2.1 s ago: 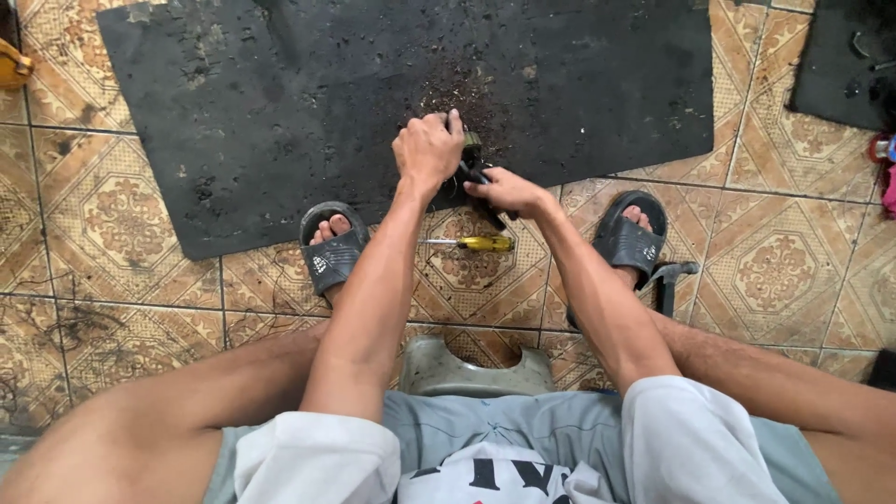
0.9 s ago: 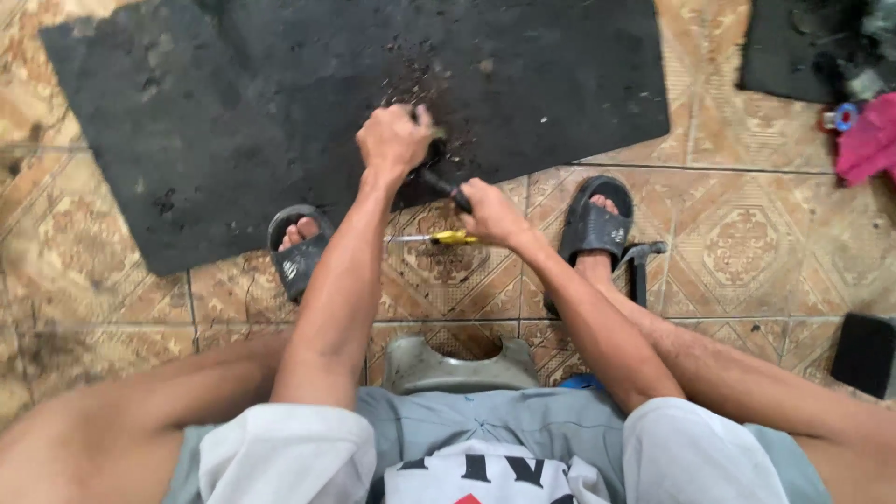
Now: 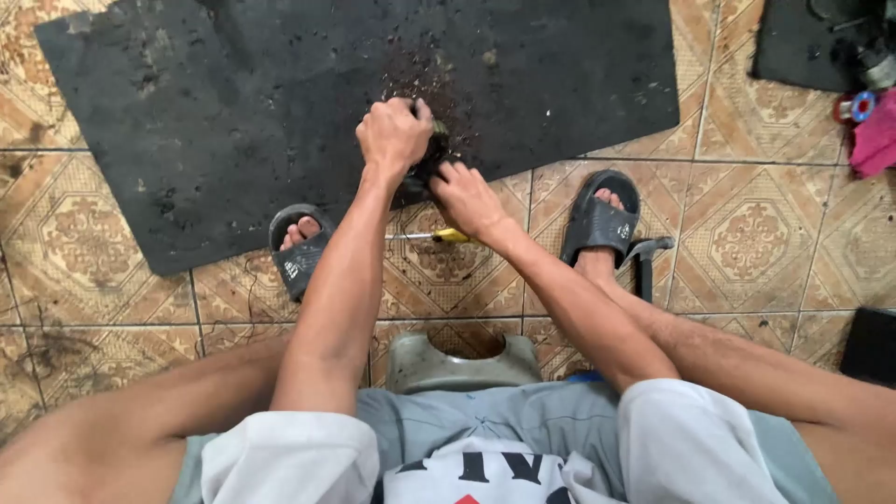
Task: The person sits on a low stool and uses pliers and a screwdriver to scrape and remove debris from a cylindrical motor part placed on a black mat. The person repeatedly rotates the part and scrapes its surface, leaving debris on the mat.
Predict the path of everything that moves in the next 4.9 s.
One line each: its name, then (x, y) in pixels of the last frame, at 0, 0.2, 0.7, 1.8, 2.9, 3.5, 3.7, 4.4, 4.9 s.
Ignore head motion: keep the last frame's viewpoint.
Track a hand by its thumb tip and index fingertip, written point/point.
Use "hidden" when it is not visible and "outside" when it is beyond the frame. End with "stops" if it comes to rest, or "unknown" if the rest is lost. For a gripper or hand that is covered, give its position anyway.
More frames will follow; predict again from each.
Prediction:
black pliers: (431, 182) (436, 204) (429, 305) (441, 199) (432, 192) (439, 194) (450, 195) (448, 182) (442, 179)
cylindrical motor part: (427, 136) (425, 138) (431, 135) (411, 143) stops
right hand: (445, 195)/(438, 186) (452, 214)/(454, 203) (448, 306)/(444, 299) (440, 192)/(436, 205) (419, 189)/(427, 201) (450, 216)/(459, 210) (444, 204)/(455, 209) (446, 190)/(449, 194) (429, 181)/(433, 189)

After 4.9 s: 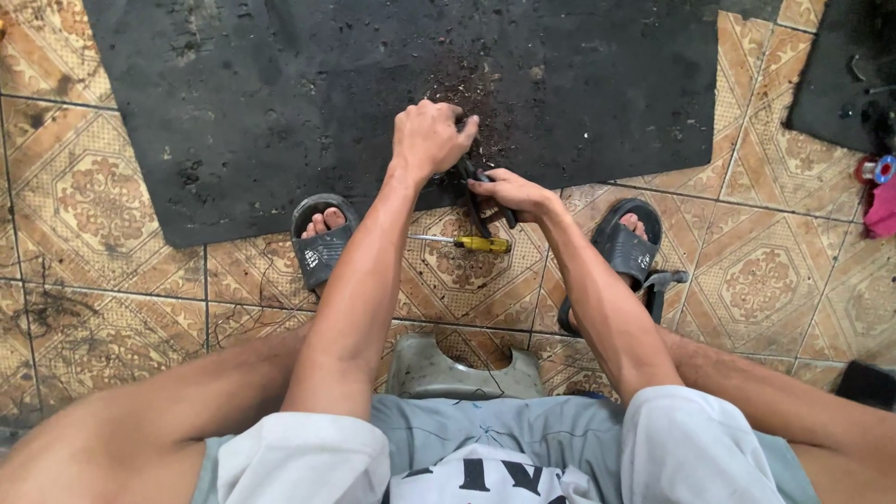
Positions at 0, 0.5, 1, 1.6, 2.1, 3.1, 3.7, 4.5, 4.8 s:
black pliers: (477, 185) (471, 176) (466, 186) (466, 177) (466, 183) (458, 186) (509, 208) (498, 200) (478, 188)
right hand: (465, 185)/(466, 193) (481, 193)/(482, 195) (453, 182)/(464, 194) (476, 186)/(477, 190) (450, 180)/(459, 191) (481, 201)/(477, 201) (504, 232)/(510, 233) (488, 208)/(493, 213) (470, 194)/(474, 198)

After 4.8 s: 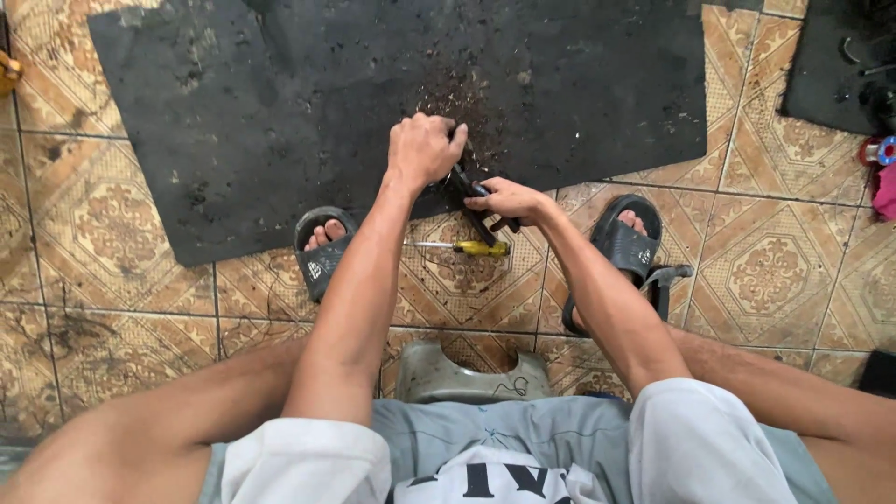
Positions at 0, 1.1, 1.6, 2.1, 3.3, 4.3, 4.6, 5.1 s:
black pliers: (473, 195) (462, 300) (491, 207) (468, 187) (482, 224) (466, 193) (454, 193) (404, 353)
thin dark wire strand: (512, 388) (512, 388) (512, 388) (512, 388) (512, 388) (512, 388) (467, 383) (443, 414)
right hand: (465, 200)/(470, 204) (482, 325)/(493, 312) (481, 223)/(491, 225) (453, 195)/(464, 202) (476, 235)/(483, 235) (455, 208)/(465, 209) (467, 207)/(471, 202) (438, 352)/(441, 354)

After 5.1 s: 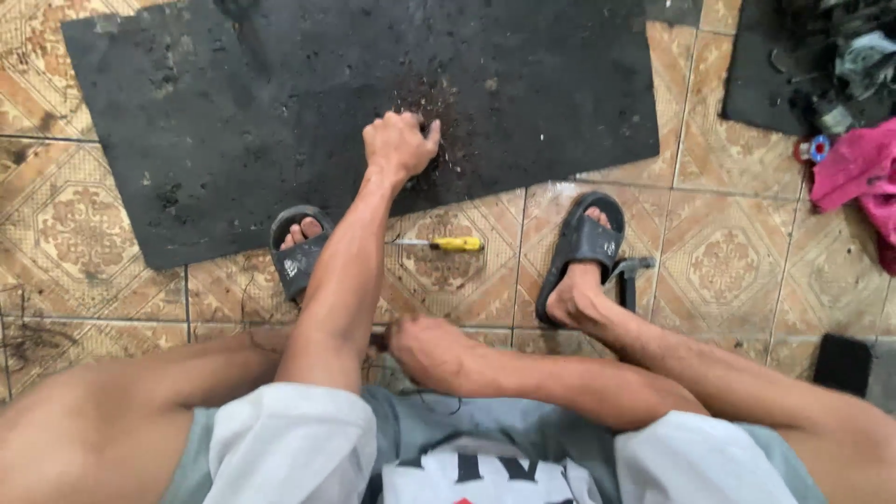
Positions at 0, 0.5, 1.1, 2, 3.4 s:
black pliers: (381, 337) (415, 331) (453, 202) (435, 186) (560, 131)
thin dark wire strand: (420, 393) (395, 339) (435, 383) hidden hidden
left hand: (439, 119)/(422, 124) (432, 115)/(412, 122) (429, 118)/(417, 120) (428, 113)/(416, 117) (465, 202)/(444, 165)
right hand: (415, 336)/(417, 337) (446, 337)/(457, 329) (449, 212)/(459, 215) (430, 196)/(440, 204) (555, 171)/(565, 179)

